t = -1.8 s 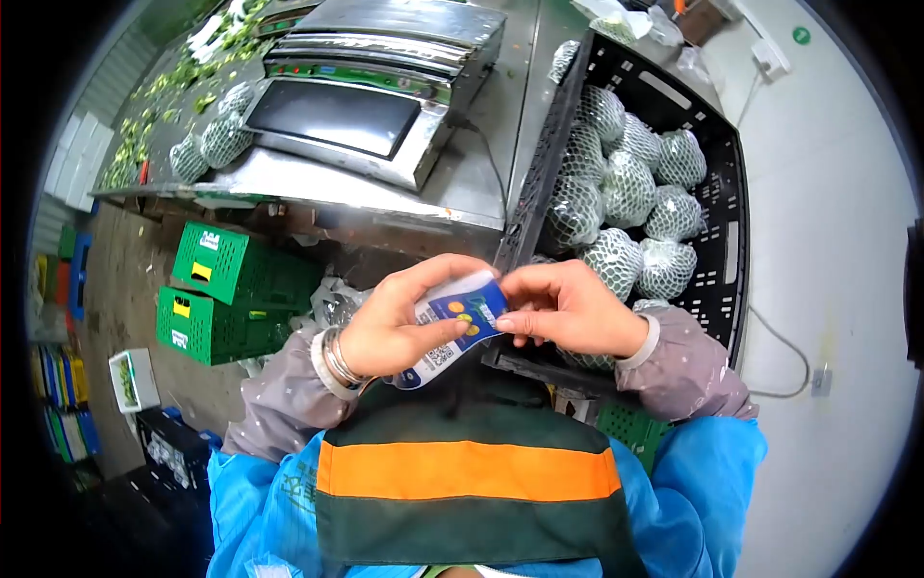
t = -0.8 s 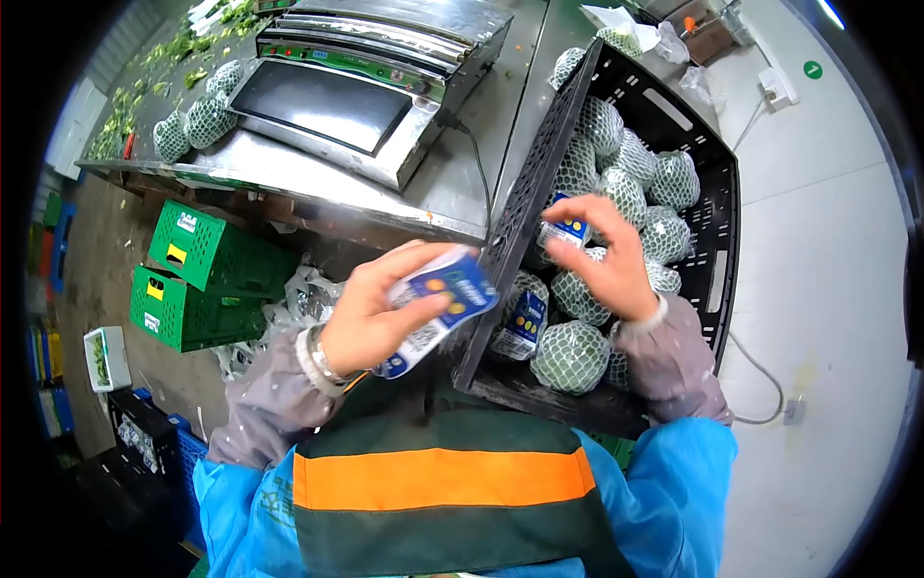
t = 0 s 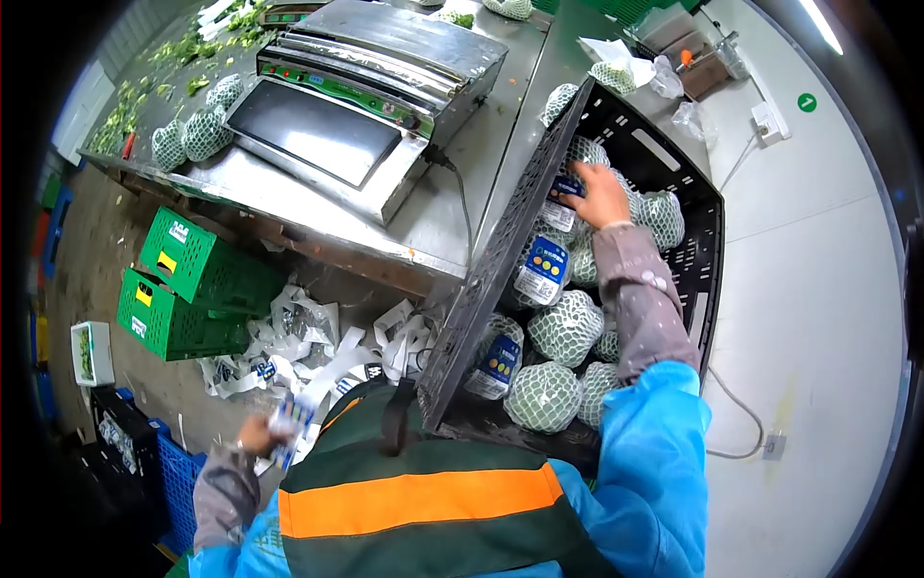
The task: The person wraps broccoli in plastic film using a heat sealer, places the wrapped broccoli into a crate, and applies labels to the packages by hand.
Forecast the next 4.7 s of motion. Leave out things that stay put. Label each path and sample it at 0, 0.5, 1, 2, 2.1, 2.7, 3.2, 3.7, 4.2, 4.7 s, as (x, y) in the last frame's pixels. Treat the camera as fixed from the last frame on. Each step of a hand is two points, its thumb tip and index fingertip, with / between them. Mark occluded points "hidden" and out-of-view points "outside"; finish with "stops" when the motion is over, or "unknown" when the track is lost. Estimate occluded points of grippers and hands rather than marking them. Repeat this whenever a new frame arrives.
strip of blue and white labels: (293, 419) (415, 379) (426, 387) (427, 351) (434, 343) (289, 408) (326, 396) (414, 364) (352, 378) (477, 307)
blue and white label: hidden (425, 361) (425, 371) hidden hidden (611, 252) stops
blue and white label: hidden hidden hidden (446, 327) (457, 313) (624, 152) (605, 157) (588, 161) stops
blue and white label: hidden hidden hidden hidden hidden hidden hidden (438, 341) (621, 191) (621, 194)
blue and white label: hidden hidden hidden hidden hidden hidden hidden hidden (353, 369) (482, 292)
left hand: (290, 430)/(285, 419) (410, 380)/(412, 367) (442, 366)/(443, 355) (437, 337)/(439, 306) (446, 332)/(446, 303) (301, 422)/(297, 419) (284, 489)/(280, 490) (432, 348)/(425, 332) (361, 367)/(356, 360) (498, 282)/(506, 268)
right hand: (561, 204)/(571, 177) (506, 319)/(486, 286) (472, 377)/(465, 349) (555, 265)/(550, 240) (498, 313)/(489, 290) (624, 146)/(636, 139) (585, 172)/(587, 142) (472, 339)/(458, 329) (626, 188)/(641, 174) (560, 279)/(538, 252)

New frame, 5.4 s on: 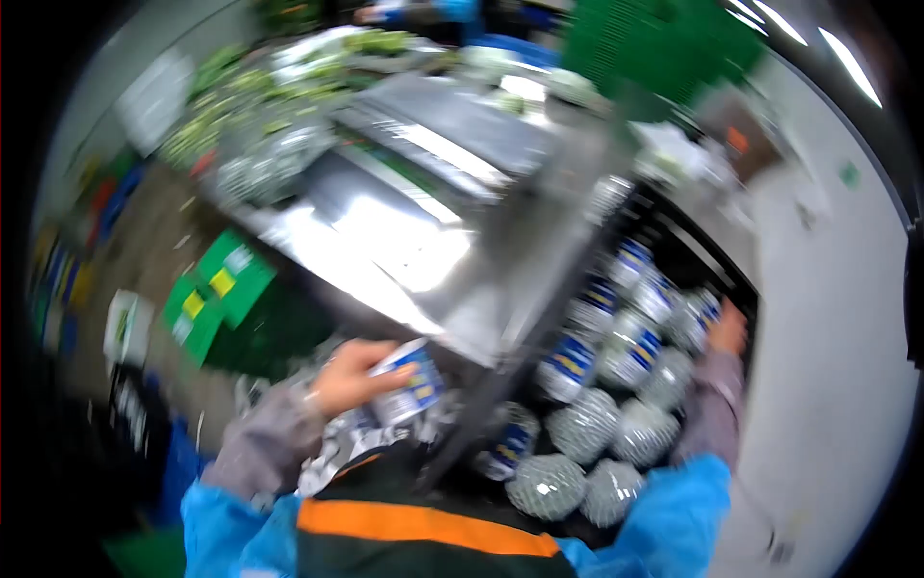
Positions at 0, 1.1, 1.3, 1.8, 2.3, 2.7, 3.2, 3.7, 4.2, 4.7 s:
strip of blue and white labels: (406, 384) (423, 478) (435, 480) (389, 478) (417, 477) (394, 452) (407, 510) (436, 516) (383, 472) (428, 512)
blue and white label: (407, 381) (659, 382) (670, 385) stops
blue and white label: hidden (428, 480) (448, 480) (585, 430) stops
blue and white label: hidden hidden hidden (401, 477) (500, 466) (539, 494) (547, 491) stops
blue and white label: hidden hidden hidden hidden hidden (397, 443) (398, 503) (456, 499) (601, 508) (601, 508)
blue and white label: hidden hidden hidden hidden hidden hidden hidden hidden (388, 469) (439, 507)
left hand: (410, 376)/(407, 374) (416, 480)/(430, 466) (455, 473)/(470, 462) (387, 492)/(387, 476) (408, 493)/(399, 475) (383, 479)/(393, 467) (430, 515)/(420, 501) (442, 535)/(437, 518) (380, 480)/(392, 469) (436, 527)/(442, 510)
right hand: (715, 319)/(725, 299) (645, 380)/(654, 356) (495, 488)/(488, 468) (598, 419)/(613, 396) (538, 473)/(539, 465) (535, 502)/(550, 476) (566, 489)/(562, 480) (514, 523)/(516, 511) (574, 499)/(586, 466) (489, 514)/(482, 500)

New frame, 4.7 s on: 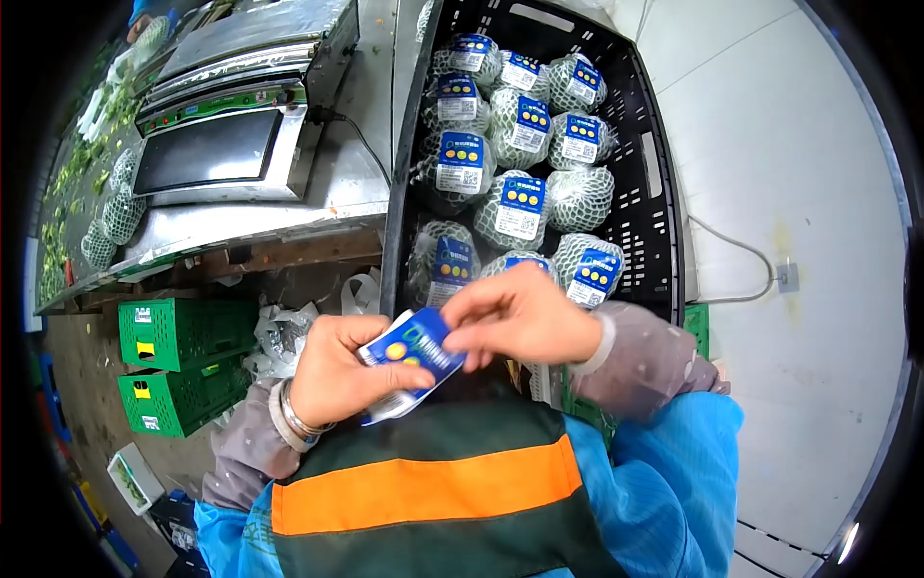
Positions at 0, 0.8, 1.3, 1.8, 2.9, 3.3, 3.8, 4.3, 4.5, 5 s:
strip of blue and white labels: (401, 368) (315, 339) (281, 339) (252, 371) (193, 347) (114, 354) (108, 379) (106, 385) (101, 350) (99, 316)
blue and white label: (409, 355) (356, 295) (339, 286) (616, 196) hidden hidden hidden hidden hidden hidden
blue and white label: hidden hidden hidden hidden (216, 301) (125, 310) (103, 347) (125, 374) (123, 343) (120, 303)
left hand: (422, 381)/(417, 359) (298, 378)/(323, 351) (273, 341)/(299, 315) (256, 382)/(250, 376) (196, 385)/(216, 335) (149, 412)/(137, 360) (151, 435)/(130, 407) (100, 371)/(103, 372) (99, 329)/(103, 348) (96, 304)/(101, 315)
right hand: (465, 326)/(448, 315) (376, 276)/(346, 254) (330, 259)/(317, 245) (617, 186)/(617, 168) (181, 311)/(172, 270) (86, 313)/(85, 291) (83, 341)/(81, 328) (99, 367)/(100, 361) (96, 336)/(98, 333) (98, 273)/(100, 271)

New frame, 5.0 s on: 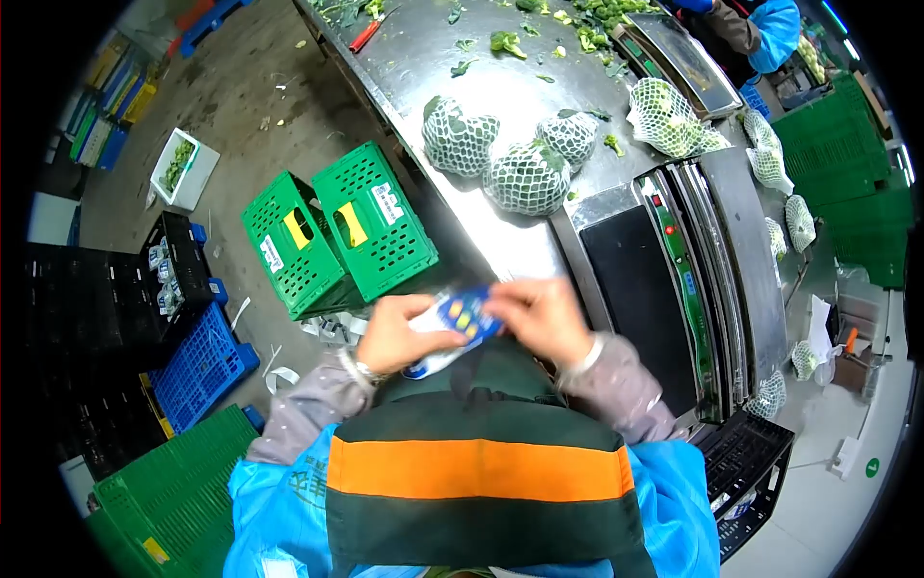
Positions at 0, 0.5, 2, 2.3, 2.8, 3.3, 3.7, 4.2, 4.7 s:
strip of blue and white labels: (440, 340) (392, 345) (397, 313) (365, 327) (420, 543) (335, 354) (452, 367) (466, 459) (451, 527)
blue and white label: (458, 319) (523, 184) stops
blue and white label: hidden (375, 335) (445, 133) stops
blue and white label: hidden hidden (600, 121) (588, 129) (581, 136) stops
left hand: (458, 334)/(440, 333) (364, 333)/(370, 315) (388, 293)/(382, 289) (336, 292)/(343, 277) (354, 438)/(383, 476) outside/(519, 577) (534, 565)/(555, 560) outside outside
right hand: (496, 298)/(495, 290) (546, 164)/(558, 136) (596, 120)/(598, 104) (599, 137)/(587, 108) (575, 251)/(576, 232) (630, 553)/(638, 552) outside outside outside

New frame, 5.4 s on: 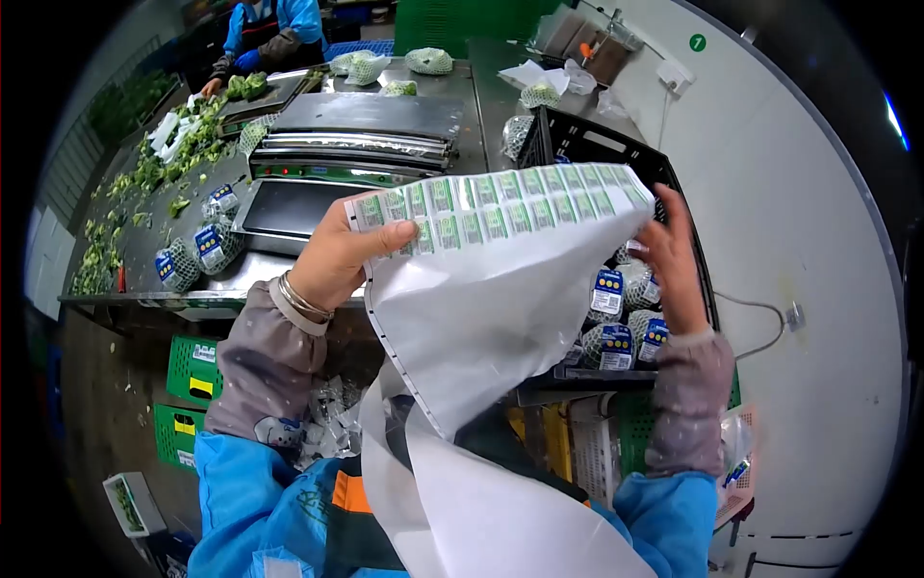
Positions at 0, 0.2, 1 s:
white sheet of small green stickers: (491, 275) (469, 259) (475, 251)
left hand: (414, 225)/(429, 208) (378, 222)/(387, 203) (289, 227)/(269, 140)
right hand: (647, 238)/(659, 193) (602, 207)/(618, 149) (581, 186)/(588, 123)

